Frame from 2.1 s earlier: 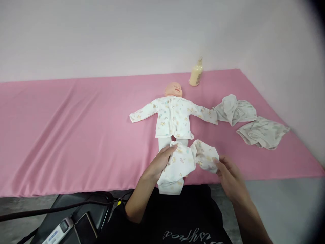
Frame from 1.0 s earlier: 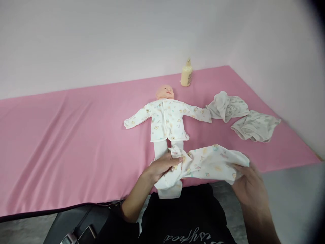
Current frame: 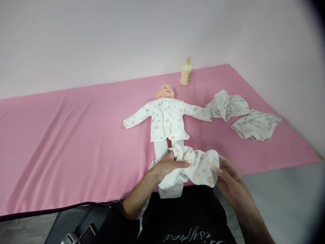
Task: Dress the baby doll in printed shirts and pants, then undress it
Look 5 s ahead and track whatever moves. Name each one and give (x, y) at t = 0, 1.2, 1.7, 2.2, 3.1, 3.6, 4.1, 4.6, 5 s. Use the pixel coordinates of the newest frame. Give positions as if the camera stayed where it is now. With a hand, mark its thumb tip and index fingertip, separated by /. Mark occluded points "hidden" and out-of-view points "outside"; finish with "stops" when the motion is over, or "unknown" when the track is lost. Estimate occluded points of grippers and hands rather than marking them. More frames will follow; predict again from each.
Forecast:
white printed baby pants: (188, 169) (181, 169) (182, 171) (181, 170) (178, 173) (176, 173) (175, 176) (176, 175) (177, 179)
right hand: (216, 166)/(211, 154) (205, 169)/(199, 159) (208, 163)/(198, 157) (205, 161)/(195, 159) (194, 161)/(186, 155) (191, 158)/(183, 152) (184, 168)/(179, 159) (184, 164)/(181, 166) (188, 174)/(182, 171)

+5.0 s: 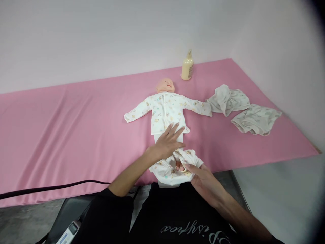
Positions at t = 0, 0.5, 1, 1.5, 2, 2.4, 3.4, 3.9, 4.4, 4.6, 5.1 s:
white printed baby pants: (176, 168) (182, 171) (183, 174) (187, 170) (189, 169) (191, 167) (195, 162) (193, 163) (191, 162) (189, 160) (186, 160)
left hand: (171, 145)/(183, 147) (178, 143)/(190, 140) (186, 143)/(193, 135) (181, 144)/(191, 138) (181, 147)/(191, 140) (185, 149)/(193, 140) (205, 165)/(198, 149) (193, 160)/(197, 146) (193, 155)/(194, 143) (189, 149)/(192, 139) (183, 147)/(189, 139)
right hand: (186, 163)/(181, 161) (191, 177)/(187, 161) (188, 184)/(186, 169) (207, 160)/(203, 152) (210, 161)/(208, 154) (208, 160)/(207, 151) unknown

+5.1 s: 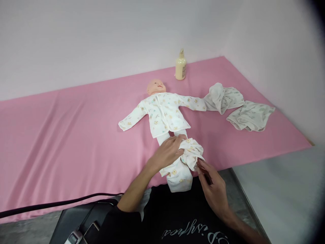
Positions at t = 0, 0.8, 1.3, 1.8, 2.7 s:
white printed baby pants: (184, 163) (180, 161) (179, 161) (179, 160) (172, 151)
left hand: (180, 150)/(186, 141) (184, 150)/(182, 139) (174, 142)/(171, 137) (162, 160)/(160, 159) (149, 132)/(147, 125)
right hand: (200, 172)/(198, 162) (191, 159)/(190, 147) (200, 158)/(192, 141) (192, 144)/(188, 141) (187, 134)/(186, 134)

